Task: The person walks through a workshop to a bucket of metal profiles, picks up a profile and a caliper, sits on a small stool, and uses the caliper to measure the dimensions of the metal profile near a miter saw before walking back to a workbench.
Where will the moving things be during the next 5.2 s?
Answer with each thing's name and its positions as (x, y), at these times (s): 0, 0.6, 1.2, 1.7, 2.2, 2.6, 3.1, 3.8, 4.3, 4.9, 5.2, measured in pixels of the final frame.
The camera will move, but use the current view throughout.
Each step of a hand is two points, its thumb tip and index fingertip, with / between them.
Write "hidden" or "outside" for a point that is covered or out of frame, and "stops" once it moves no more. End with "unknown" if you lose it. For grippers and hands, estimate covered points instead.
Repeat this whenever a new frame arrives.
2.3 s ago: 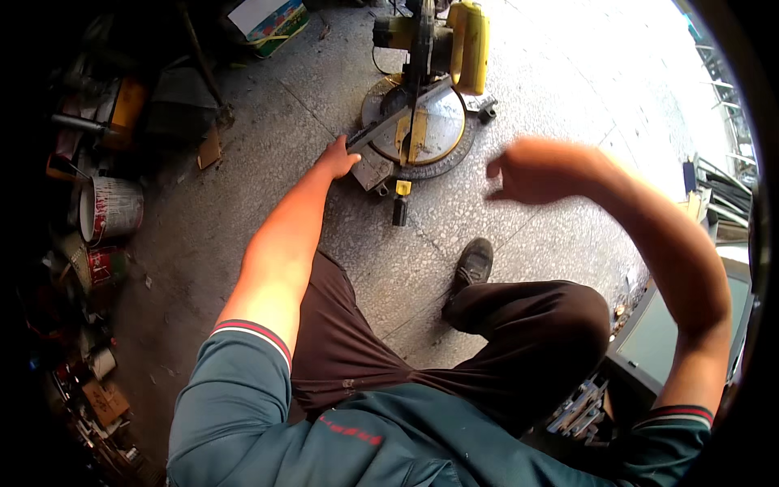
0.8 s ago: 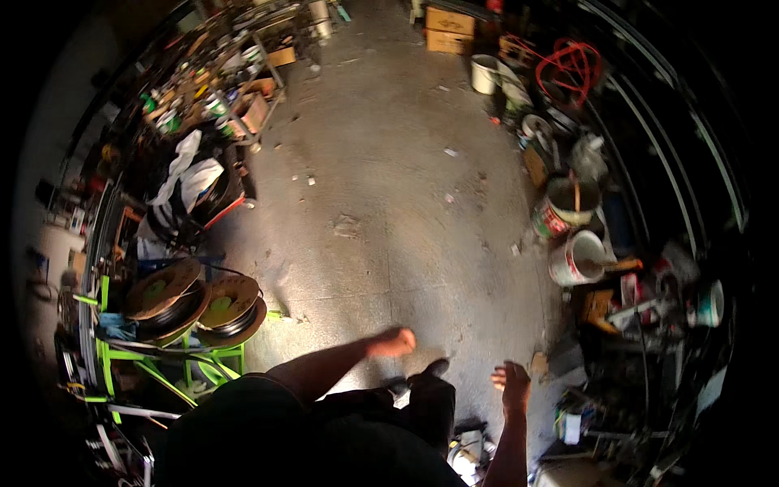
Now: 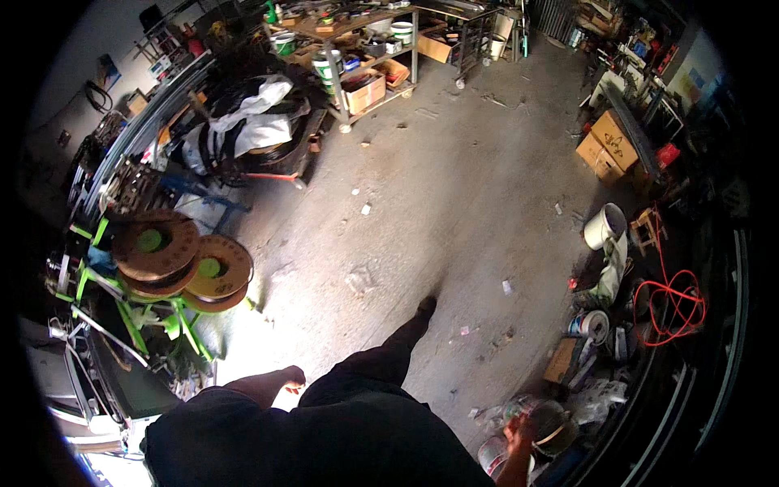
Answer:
left hand: (305, 387)/(301, 389) (516, 157)/(516, 151) (533, 104)/(527, 105) (557, 62)/(554, 63) (536, 43)/(530, 43) (507, 24)/(505, 27) (481, 19)/(481, 22) (484, 15)/(481, 17) (483, 19)/(480, 21) (487, 17)/(485, 21) (515, 38)/(515, 39)
right hand: (524, 417)/(520, 420) (553, 295)/(552, 298) (584, 142)/(582, 144) (586, 125)/(586, 127) (574, 72)/(574, 73) (560, 55)/(559, 57) (559, 46)/(561, 48) (497, 10)/(496, 12) (500, 13)/(499, 15) (502, 15)/(501, 18) (488, 27)/(489, 28)

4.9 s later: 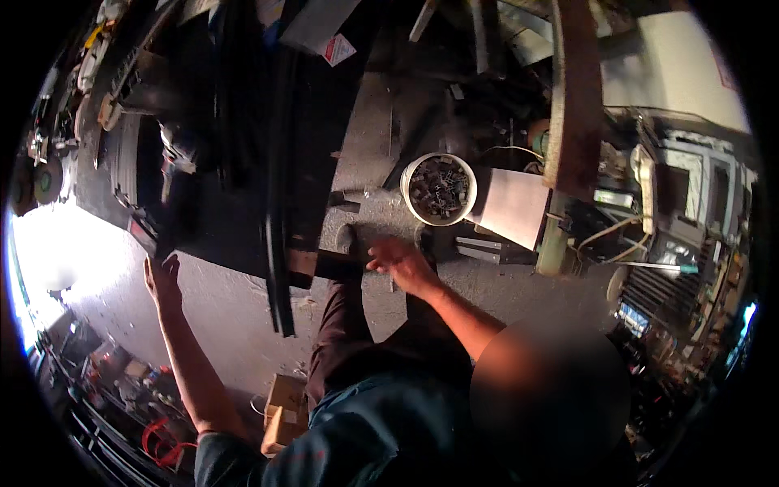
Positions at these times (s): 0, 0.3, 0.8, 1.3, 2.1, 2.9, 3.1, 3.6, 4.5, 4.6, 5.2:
dark grey metal profile: (411, 149) (411, 149) (411, 149) (411, 149) (410, 143) (408, 146) (407, 148) (406, 147) (398, 147) (398, 152) (393, 271)
black screw clamp with flat foot: hidden hidden hidden hidden hidden hidden hidden hidden (478, 116) (480, 119) (464, 261)
left hand: (158, 250)/(159, 242) (289, 311)/(289, 308) (362, 283)/(357, 269) (361, 266)/(355, 253) (384, 191)/(377, 181) (384, 191)/(376, 182) (383, 193)/(375, 184) (381, 195)/(373, 185) (388, 196)/(379, 187) (391, 202)/(380, 193) (395, 321)/(379, 309)
right hand: (374, 252)/(371, 246) (439, 169)/(438, 171) (459, 136)/(463, 138) (454, 122)/(456, 122) (456, 107)/(458, 100) (458, 111)/(461, 110) (456, 113)/(456, 110) (461, 105)/(462, 101) (483, 110)/(476, 107) (486, 115)/(479, 112) (473, 265)/(469, 259)

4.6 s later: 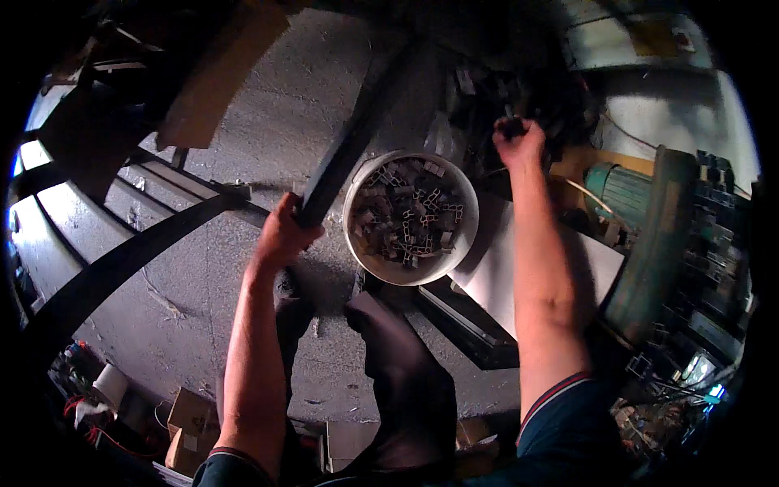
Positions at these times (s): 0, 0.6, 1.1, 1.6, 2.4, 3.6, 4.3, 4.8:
dark grey metal profile: (349, 136) (292, 360) (184, 473) (91, 441) hidden hidden hidden hidden
black screw clamp with flat foot: (512, 124) (431, 435) outside hidden hidden hidden hidden hidden
left hand: (320, 230)/(307, 209) (285, 446)/(262, 419) outside outside unknown
right hand: (524, 120)/(513, 113) (450, 444)/(445, 434) outside unknown

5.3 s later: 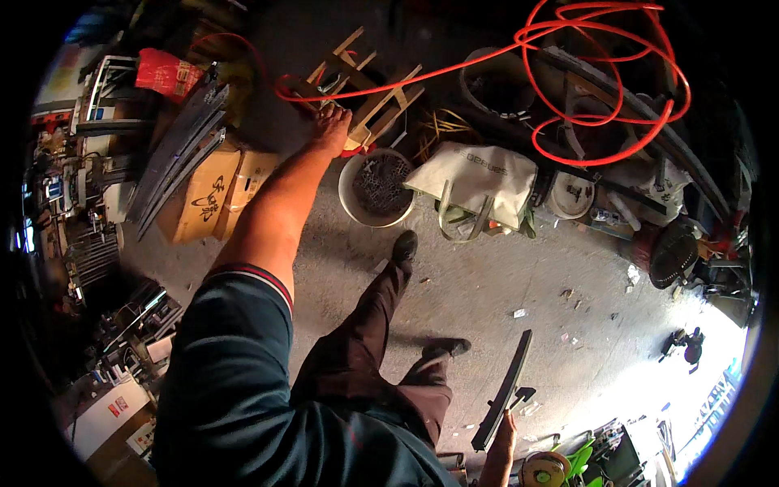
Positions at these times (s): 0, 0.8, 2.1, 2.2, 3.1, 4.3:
dark grey metal profile: (509, 387) (491, 357) (510, 467) (510, 475) outside (643, 462)
black screw clamp with flat foot: (510, 408) (496, 380) (499, 477) (500, 484) outside (640, 467)
small wooden stool with red cushion: (359, 97) (349, 103) (535, 373) (542, 376) (624, 435) (666, 437)
left hand: (339, 134)/(349, 110) (312, 123)/(327, 104) (532, 418)/(551, 383) (554, 416)/(569, 379) (633, 438)/(640, 425) (666, 432)/(670, 423)
right hand: (509, 409)/(496, 405) (490, 385)/(483, 379) (497, 479)/(496, 471) (499, 485)/(497, 478) outside (639, 468)/(639, 465)

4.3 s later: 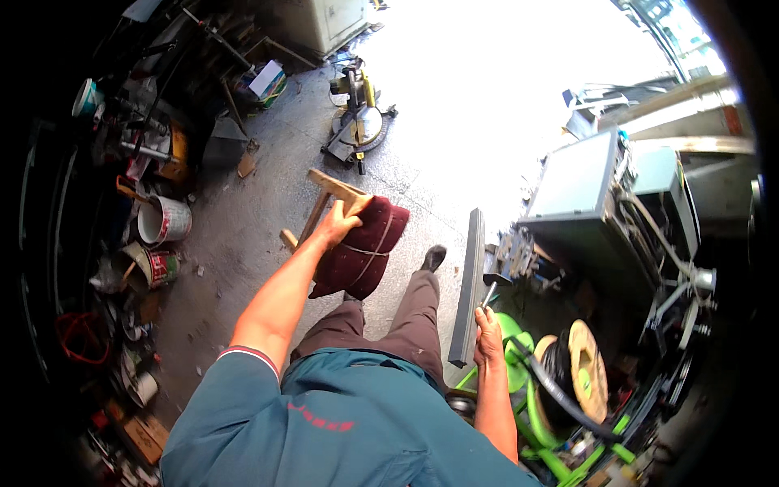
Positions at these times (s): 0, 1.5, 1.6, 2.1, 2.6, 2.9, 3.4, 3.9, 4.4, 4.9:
dark grey metal profile: (469, 287) (427, 112) (424, 108) (417, 102) (417, 91) (425, 107) (408, 121) (401, 133) (383, 143) (382, 146)
black screw clamp with flat foot: (486, 302) (438, 113) (434, 105) (426, 98) (426, 89) (442, 113) (437, 141) (446, 132) (445, 127) (438, 123)
small wooden stool with red cushion: (347, 237) (430, 216) (432, 210) (429, 227) (433, 198) (433, 198) hidden hidden hidden hidden
left hand: (358, 222)/(348, 205) (455, 224)/(452, 225) (459, 222)/(457, 224) (453, 236)/(452, 243) (429, 159)/(428, 164) (412, 110)/(415, 114) (416, 123)/(408, 115) (414, 143)/(401, 131) (387, 144)/(385, 142) (346, 162)/(349, 153)
right hand: (477, 309)/(475, 303) (434, 117)/(436, 117) (430, 110)/(433, 110) (422, 102)/(425, 102) (424, 96)/(427, 93) (439, 125)/(440, 115) (441, 148)/(440, 141) (442, 131)/(445, 132) (441, 126)/(442, 129) (438, 117)/(434, 123)

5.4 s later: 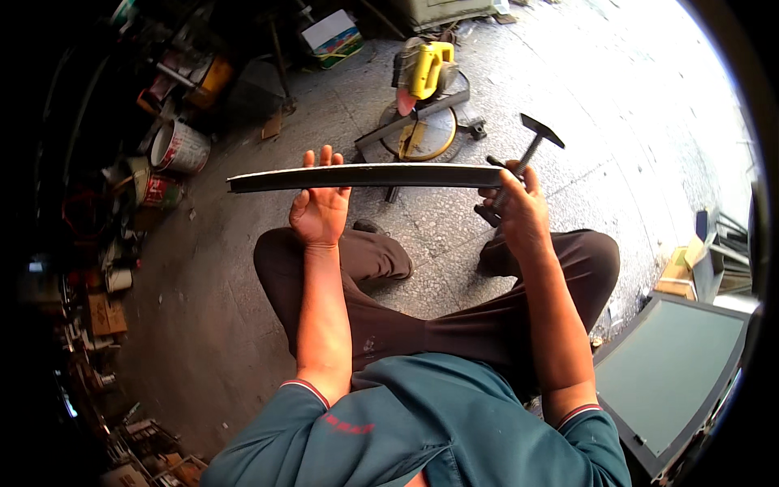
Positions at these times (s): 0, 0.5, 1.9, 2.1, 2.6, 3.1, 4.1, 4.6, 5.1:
dark grey metal profile: (365, 177) (376, 181) (387, 187) (351, 188) (410, 186) (408, 187) (473, 139) (475, 129) (476, 111)
black screw clamp with flat foot: (514, 173) (523, 174) (518, 181) (525, 195) (530, 208) (533, 209) (567, 126) (556, 97) (540, 70)
left hand: (305, 189)/(315, 154) (303, 196)/(320, 172) (311, 195)/(332, 170) (332, 206)/(331, 172) (416, 234)/(404, 196) (422, 230)/(412, 200) (461, 131)/(463, 135) (470, 120)/(468, 125) (459, 108)/(462, 113)
right hand: (507, 174)/(506, 167) (507, 194)/(514, 167) (513, 197)/(506, 173) (537, 181)/(520, 178) (523, 195)/(514, 197) (526, 192)/(526, 200) (558, 109)/(561, 121) (551, 87)/(551, 95) (544, 61)/(536, 67)

